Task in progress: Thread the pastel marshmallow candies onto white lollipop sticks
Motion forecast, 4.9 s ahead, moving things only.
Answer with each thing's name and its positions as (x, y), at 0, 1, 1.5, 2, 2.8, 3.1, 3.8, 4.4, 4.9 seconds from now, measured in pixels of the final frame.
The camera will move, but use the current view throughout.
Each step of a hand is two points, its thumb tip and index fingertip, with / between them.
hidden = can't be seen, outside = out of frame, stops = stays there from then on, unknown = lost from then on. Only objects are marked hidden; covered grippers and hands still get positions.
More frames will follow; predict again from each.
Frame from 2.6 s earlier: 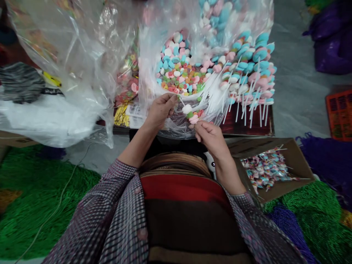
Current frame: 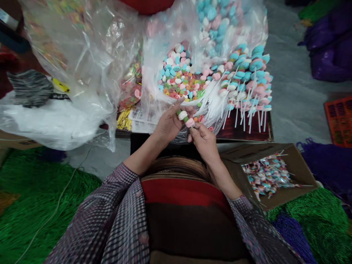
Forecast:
white lollipop stick with candies: (186, 120) (197, 109) (197, 109) (190, 83) (190, 90) (192, 89) (190, 119) stops
green gummy candy: (179, 111) (198, 98) (196, 97) (185, 71) (184, 77) (188, 75) (183, 108) (186, 110) (186, 109)
blue marshmallow: hidden hidden (167, 75) (173, 84) (186, 101) (185, 102) stops
left hand: (181, 101)/(188, 96) (173, 76)/(173, 70) (168, 80)/(168, 74) unknown
right hand: (189, 127)/(187, 129) (194, 118)/(193, 122) (194, 116)/(193, 121) (184, 91)/(186, 100) (185, 99)/(187, 102) (185, 101)/(184, 101) (194, 128)/(189, 136) (196, 129)/(190, 134) (192, 129)/(190, 138)

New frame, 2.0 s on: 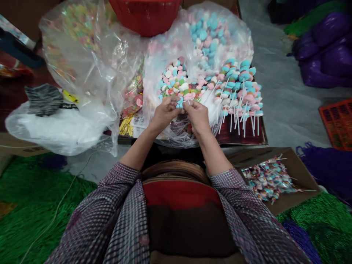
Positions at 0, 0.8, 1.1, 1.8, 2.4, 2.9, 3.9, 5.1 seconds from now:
white lollipop stick with candies: (187, 92) (187, 99) (188, 98) (187, 124) (190, 125) (188, 124) (183, 118) hidden
green gummy candy: (182, 82) (181, 88) (185, 86) (181, 115) (184, 116) (184, 115) (178, 111) hidden
blue marshmallow: (172, 93) (183, 108) (183, 109) (179, 108) (180, 107) (181, 109) (175, 106) hidden
right hand: (181, 99)/(184, 107) (182, 106)/(185, 109) (183, 109)/(181, 108) (191, 132)/(187, 140) (193, 134)/(188, 139) (189, 133)/(188, 143) (188, 131)/(181, 128) (213, 94)/(209, 97)

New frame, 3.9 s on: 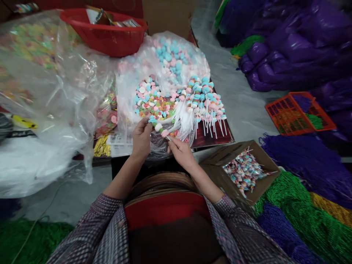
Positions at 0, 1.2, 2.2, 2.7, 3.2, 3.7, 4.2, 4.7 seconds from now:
white lollipop stick: hidden hidden hidden hidden (190, 110) (185, 121) (187, 128) (194, 131)
left hand: (154, 121)/(150, 118) (155, 125)/(154, 121) (156, 125)/(158, 121) (157, 126)/(159, 121) (159, 125)/(162, 122) (161, 130)/(163, 129) (173, 143)/(175, 144) (153, 110)/(158, 110)
right hand: (169, 142)/(162, 140) (184, 106)/(181, 109) (184, 125)/(180, 128) (183, 127)/(180, 130) (181, 109)/(179, 109) (197, 112)/(190, 112) (194, 114)/(187, 111) (195, 116)/(189, 110)

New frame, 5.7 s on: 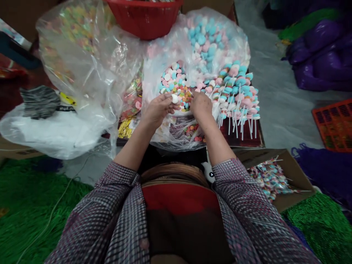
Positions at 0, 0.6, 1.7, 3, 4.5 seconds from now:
white lollipop stick: (191, 92) (195, 102) (193, 127) (188, 129) (200, 116)
white and pink marshmallow: (175, 98) (185, 108) (189, 115) (181, 119) (200, 117)
left hand: (174, 97)/(173, 98) (184, 107)/(183, 106) (189, 118)/(186, 114) (180, 122)/(181, 115) (179, 104)/(179, 107)
right hand: (193, 98)/(190, 96) (187, 103)/(186, 108) (191, 133)/(184, 131) (188, 134)/(182, 140) (197, 121)/(193, 124)

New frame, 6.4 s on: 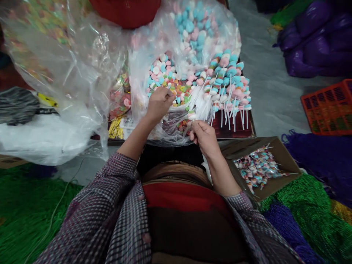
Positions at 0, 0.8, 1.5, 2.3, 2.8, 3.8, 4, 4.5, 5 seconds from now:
white lollipop stick: (193, 118) (185, 121) (183, 121) (176, 92) (183, 88) (185, 109) (182, 123) (184, 124) (183, 126)
white and pink marshmallow: (193, 117) (185, 121) (184, 122) (175, 91) (183, 87) (186, 108) (184, 125) (187, 127) (184, 128)
orange gummy candy: (171, 95) (180, 112) (182, 118) (173, 86) (181, 82) (181, 113) (181, 121) (184, 123) (182, 124)
blue marshmallow: hidden hidden hidden hidden (164, 97) (172, 106) (172, 106) (174, 106) (178, 113)
left hand: (173, 97)/(172, 99) (182, 110)/(177, 114) (185, 112)/(186, 119) (161, 100)/(162, 97) (162, 94)/(163, 94) (174, 103)/(170, 105) (172, 103)/(170, 107) (175, 105)/(172, 106) (177, 115)/(177, 111)
right hand: (191, 119)/(186, 126) (184, 124)/(181, 132) (183, 123)/(182, 133) (177, 98)/(176, 93) (177, 89)/(177, 98) (188, 103)/(181, 111) (184, 128)/(186, 141) (188, 133)/(189, 143) (185, 133)/(181, 140)

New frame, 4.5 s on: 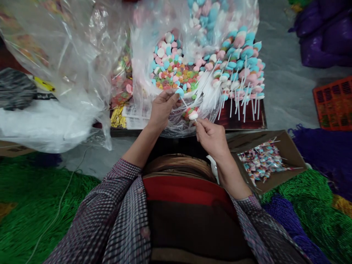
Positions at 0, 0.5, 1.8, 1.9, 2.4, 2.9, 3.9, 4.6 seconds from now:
white lollipop stick: (190, 111) (190, 114) (181, 81) (176, 84) (187, 77) (188, 79) (188, 110) (188, 112)
white and pink marshmallow: (193, 115) (191, 117) (181, 81) (176, 84) (187, 78) (189, 82) (189, 112) (188, 114)
orange gummy candy: (190, 111) (189, 112) (179, 78) (173, 81) (186, 73) (187, 76) (187, 107) (187, 109)
blue marshmallow: (179, 92) (184, 100) (174, 72) (169, 77) (184, 64) (184, 65) (183, 100) (184, 103)
red-orange gummy candy: hidden hidden hidden (171, 90) (171, 88) (181, 91) (176, 91) (180, 96)
left hand: (180, 91)/(177, 93) (182, 103)/(183, 98) (172, 87)/(168, 90) (172, 87)/(169, 88) (173, 86)/(172, 86) (180, 89)/(181, 88) (172, 84)/(177, 89) (180, 98)/(180, 96)
right hand: (195, 122)/(195, 133) (191, 122)/(187, 130) (181, 87)/(179, 93) (177, 89)/(176, 94) (184, 79)/(181, 93) (183, 85)/(178, 91) (190, 118)/(188, 129) (189, 120)/(183, 126)

